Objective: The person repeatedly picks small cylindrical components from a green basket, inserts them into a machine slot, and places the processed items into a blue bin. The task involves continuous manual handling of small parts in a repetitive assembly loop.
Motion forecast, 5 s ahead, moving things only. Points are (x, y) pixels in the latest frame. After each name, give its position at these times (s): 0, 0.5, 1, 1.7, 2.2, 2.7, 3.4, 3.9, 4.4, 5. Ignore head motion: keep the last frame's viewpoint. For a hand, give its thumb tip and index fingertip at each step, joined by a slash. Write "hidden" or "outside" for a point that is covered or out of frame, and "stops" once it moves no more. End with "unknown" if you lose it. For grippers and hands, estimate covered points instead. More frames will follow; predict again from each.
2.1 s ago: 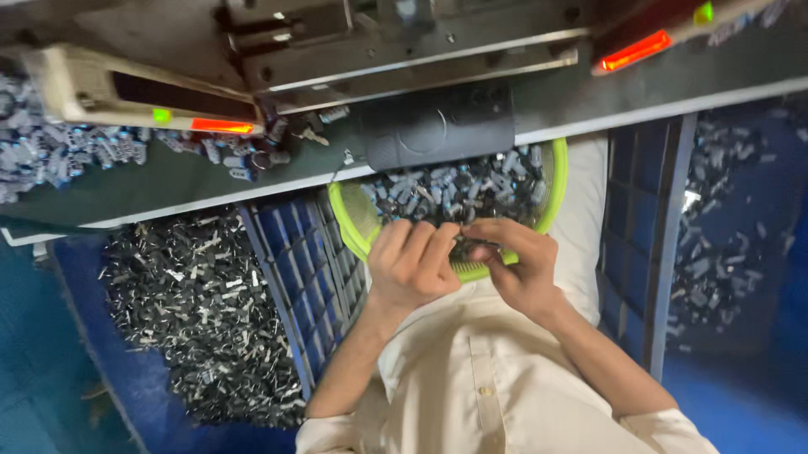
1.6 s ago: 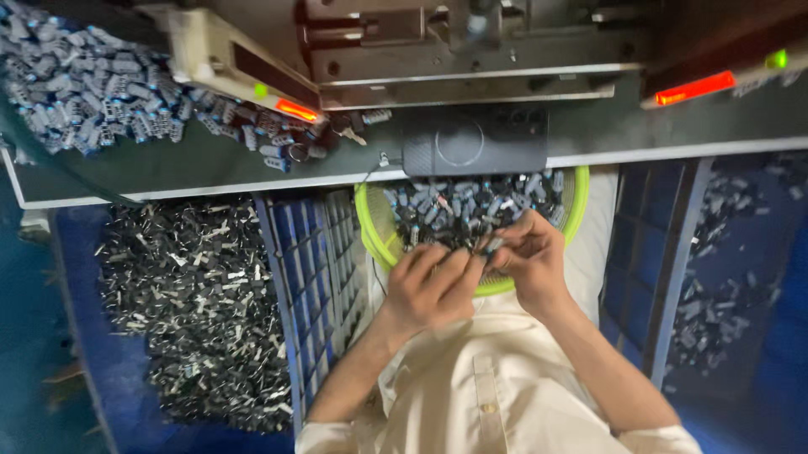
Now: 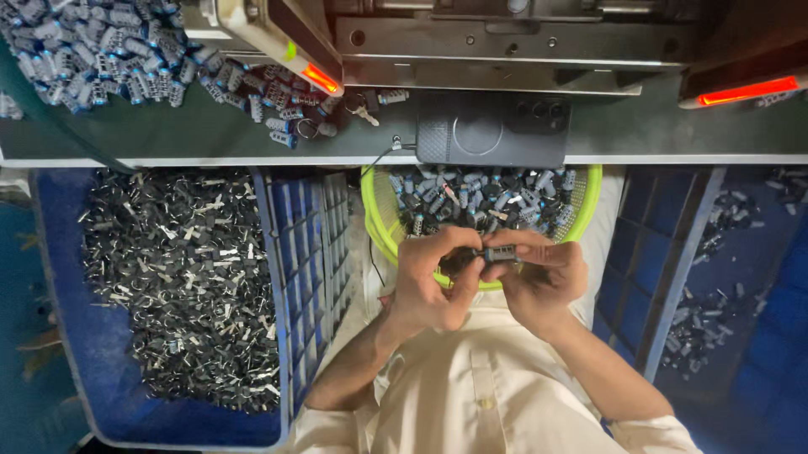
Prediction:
grey lock cylinder with blue end: hidden hidden hidden (516, 246) (548, 171) hidden hidden hidden hidden hidden
grey lock cylinder with blue end: hidden hidden hidden hidden hidden hidden (496, 249) (531, 58) (492, 9) (494, 15)
left hand: (475, 262)/(473, 249) (447, 250)/(444, 239) (484, 214)/(477, 207) (505, 252)/(504, 240) (452, 245)/(457, 241) (409, 271)/(435, 273) (478, 262)/(473, 256) (451, 250)/(448, 242) (517, 205)/(500, 182) (493, 251)/(494, 241)
right hand: (495, 252)/(530, 243) (547, 51)/(555, 48) (558, 88)/(543, 73) (515, 251)/(533, 243) (540, 161)/(578, 149) (575, 58)/(555, 29) (498, 248)/(524, 237) (553, 73)/(542, 63) (547, 40)/(532, 4) (509, 253)/(530, 243)

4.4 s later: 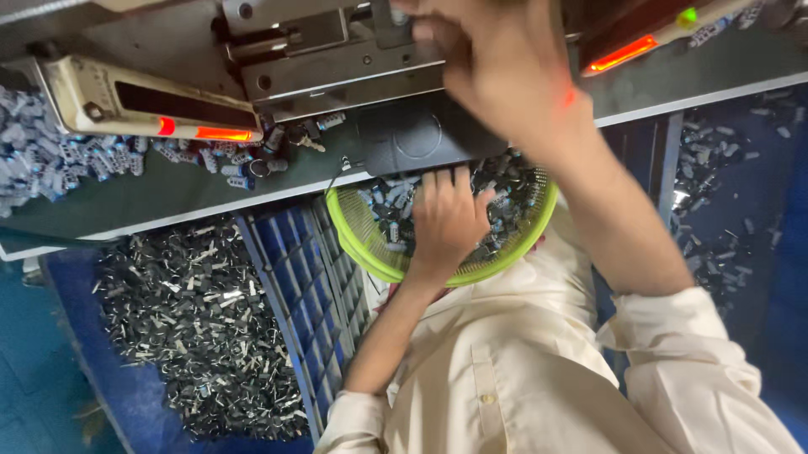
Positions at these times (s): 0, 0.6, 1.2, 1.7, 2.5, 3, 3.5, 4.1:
grey lock cylinder with blue end: hidden (480, 232) (504, 153) hidden hidden hidden hidden hidden
left hand: (488, 191)/(466, 172) (461, 244)/(457, 235) (404, 260)/(409, 249) (364, 284)/(411, 276) (433, 259)/(429, 247) (422, 264)/(426, 253) (475, 185)/(468, 173) (456, 243)/(481, 235)
right hand: (448, 35)/(419, 6) (486, 240)/(503, 226) (497, 161)/(525, 132) (451, 7)/(432, 21) (465, 231)/(485, 214) (463, 44)/(493, 42) unknown

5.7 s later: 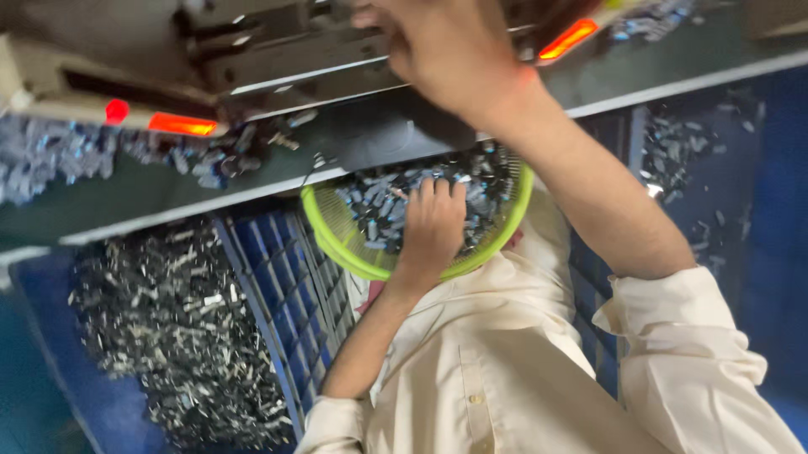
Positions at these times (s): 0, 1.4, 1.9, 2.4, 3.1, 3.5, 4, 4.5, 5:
grey lock cylinder with blue end: hidden hidden hidden hidden (475, 233) (456, 234) (450, 116) hidden hidden
left hand: (455, 209)/(458, 197) (427, 254)/(421, 242) (432, 226)/(437, 210) (476, 224)/(480, 209) (435, 239)/(443, 220) (426, 247)/(435, 238) (409, 245)/(408, 238) (381, 267)/(408, 278) (426, 246)/(416, 236)
right hand: (405, 45)/(371, 16) (455, 228)/(476, 213) unknown

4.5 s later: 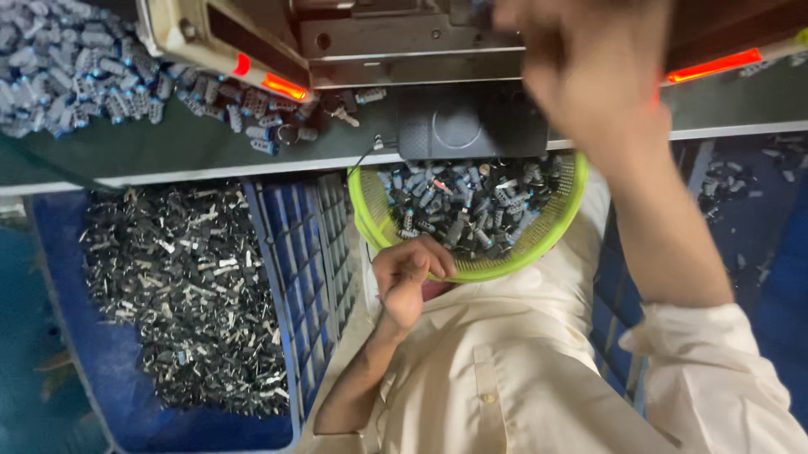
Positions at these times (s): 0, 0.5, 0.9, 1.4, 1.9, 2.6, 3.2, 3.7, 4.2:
grey lock cylinder with blue end: hidden hidden hidden hidden hidden (492, 241) (544, 80) hidden hidden
left hand: (419, 259)/(439, 274) (469, 246)/(460, 235) (451, 285)/(455, 273) (451, 253)/(449, 243) (477, 253)/(483, 243) (474, 253)/(475, 230) (437, 235)/(442, 226) (433, 255)/(442, 256) (468, 246)/(456, 230)

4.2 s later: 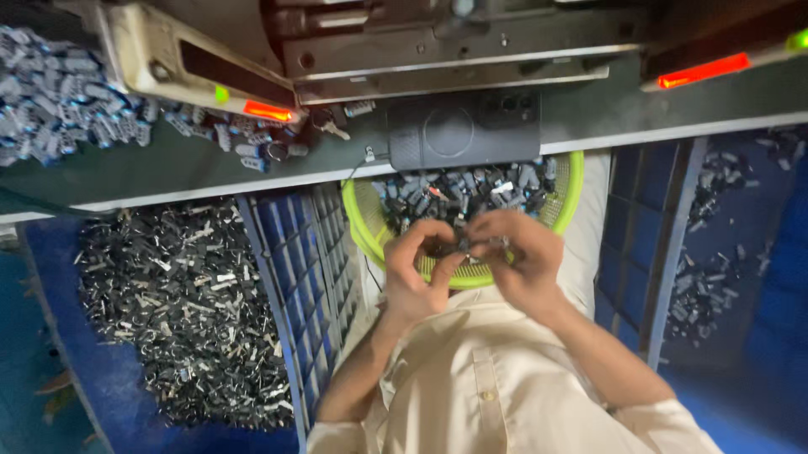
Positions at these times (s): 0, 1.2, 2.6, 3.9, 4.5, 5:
left hand: (465, 251)/(452, 236) (465, 235)/(450, 234) (443, 239)/(452, 231) (466, 243)/(458, 232) (447, 251)/(442, 240) (464, 235)/(463, 224)
right hand: (486, 245)/(489, 231) (537, 43)/(523, 47) (523, 36)/(546, 30) (489, 229)/(509, 212) (510, 52)/(502, 53) unknown

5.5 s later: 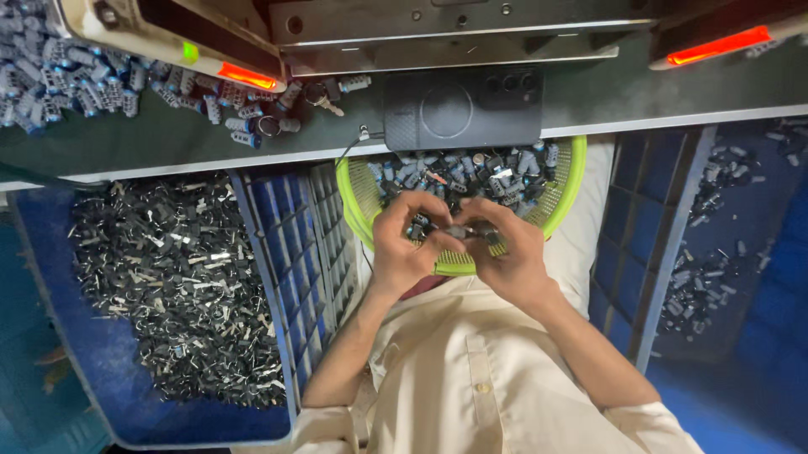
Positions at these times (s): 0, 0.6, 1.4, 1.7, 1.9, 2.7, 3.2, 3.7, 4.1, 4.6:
left hand: (455, 235)/(445, 210) (446, 243)/(446, 235) (433, 264)/(452, 260) (421, 259)/(433, 254) (421, 254)/(426, 243) (429, 274)/(430, 265) (447, 229)/(436, 216) (452, 229)/(440, 222) (443, 233)/(441, 224) (459, 234)/(455, 217)
right hand: (470, 236)/(469, 208) (473, 236)/(487, 220) outside (526, 7)/(512, 2) (465, 208)/(466, 183) (478, 216)/(497, 206) unknown

